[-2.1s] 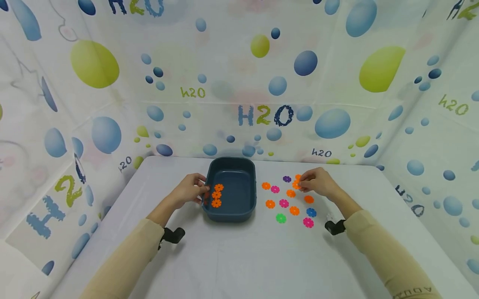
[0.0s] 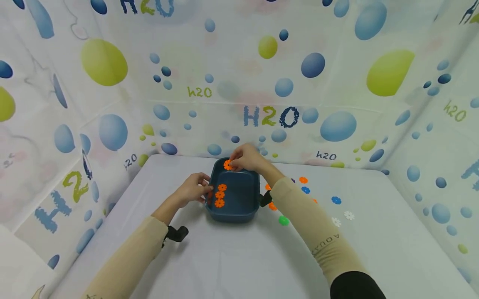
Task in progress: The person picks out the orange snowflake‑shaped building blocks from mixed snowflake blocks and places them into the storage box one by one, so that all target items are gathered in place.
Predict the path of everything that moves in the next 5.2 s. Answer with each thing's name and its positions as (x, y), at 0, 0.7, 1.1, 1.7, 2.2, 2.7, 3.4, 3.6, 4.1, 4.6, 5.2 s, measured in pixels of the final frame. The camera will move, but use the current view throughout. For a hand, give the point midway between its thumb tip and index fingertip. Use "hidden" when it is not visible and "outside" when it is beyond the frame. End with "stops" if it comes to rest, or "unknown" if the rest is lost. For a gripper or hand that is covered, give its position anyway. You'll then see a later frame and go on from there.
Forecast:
orange snowflake block: (228, 165) (225, 174) (224, 178) stops
right hand: (224, 163) (221, 172) (220, 176) (221, 175) (224, 165) (237, 169) (282, 179) (295, 184) (308, 198) stops

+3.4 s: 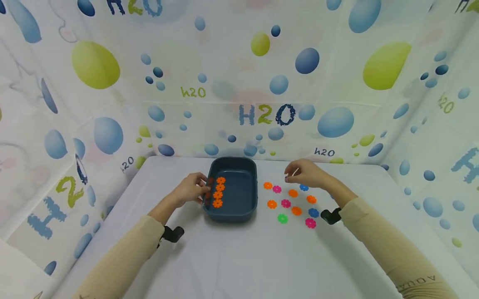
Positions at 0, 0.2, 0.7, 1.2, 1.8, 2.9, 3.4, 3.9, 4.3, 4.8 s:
orange snowflake block: (311, 199) (311, 199) (311, 199) (311, 199) (311, 199) (286, 192) (267, 189) (259, 188) (243, 184) (228, 168)
right hand: (279, 178) (292, 182) (306, 196) (305, 200) (306, 199) (282, 190) (263, 187) (255, 186) (239, 182) (224, 167)

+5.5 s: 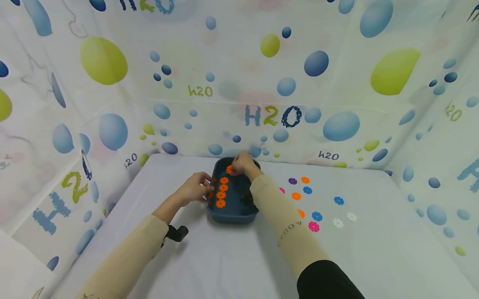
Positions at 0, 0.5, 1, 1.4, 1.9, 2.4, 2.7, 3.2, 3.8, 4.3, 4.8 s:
right hand: (227, 169) (224, 171) (223, 174) (226, 170) (224, 165) (243, 171) (257, 173) (281, 174) (304, 174) (303, 178) (301, 180)

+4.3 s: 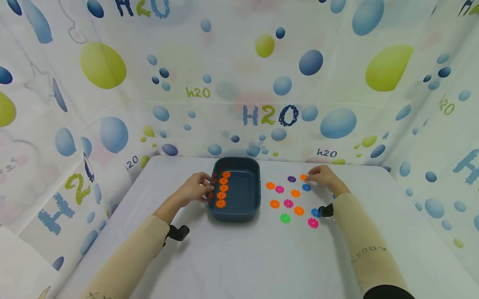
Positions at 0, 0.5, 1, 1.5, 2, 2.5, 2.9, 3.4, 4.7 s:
orange snowflake block: (304, 177) (303, 177) (304, 176) (305, 176) (303, 172) (295, 174) (284, 173) (263, 171) (236, 165)
right hand: (301, 176) (300, 177) (301, 177) (302, 175) (299, 170) (292, 171) (280, 172) (260, 171) (233, 165)

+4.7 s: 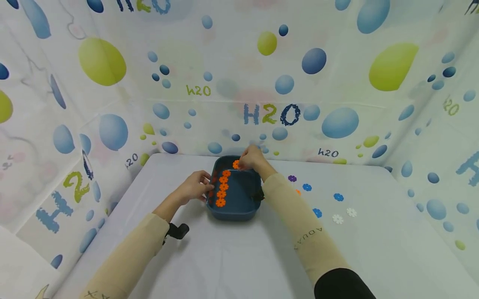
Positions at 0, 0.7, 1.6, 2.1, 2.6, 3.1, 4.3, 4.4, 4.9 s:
right hand: (233, 164) (237, 167) (228, 170) (235, 169) (253, 171) (281, 178) (291, 193) stops

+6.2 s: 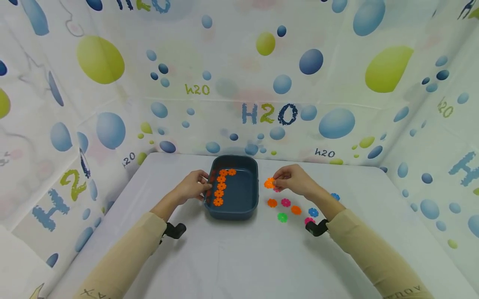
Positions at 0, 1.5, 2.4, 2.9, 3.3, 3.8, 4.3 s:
orange snowflake block: (270, 183) (232, 178) stops
right hand: (268, 181) (228, 175) (228, 180) (230, 172) (243, 175) (273, 185) (290, 198)

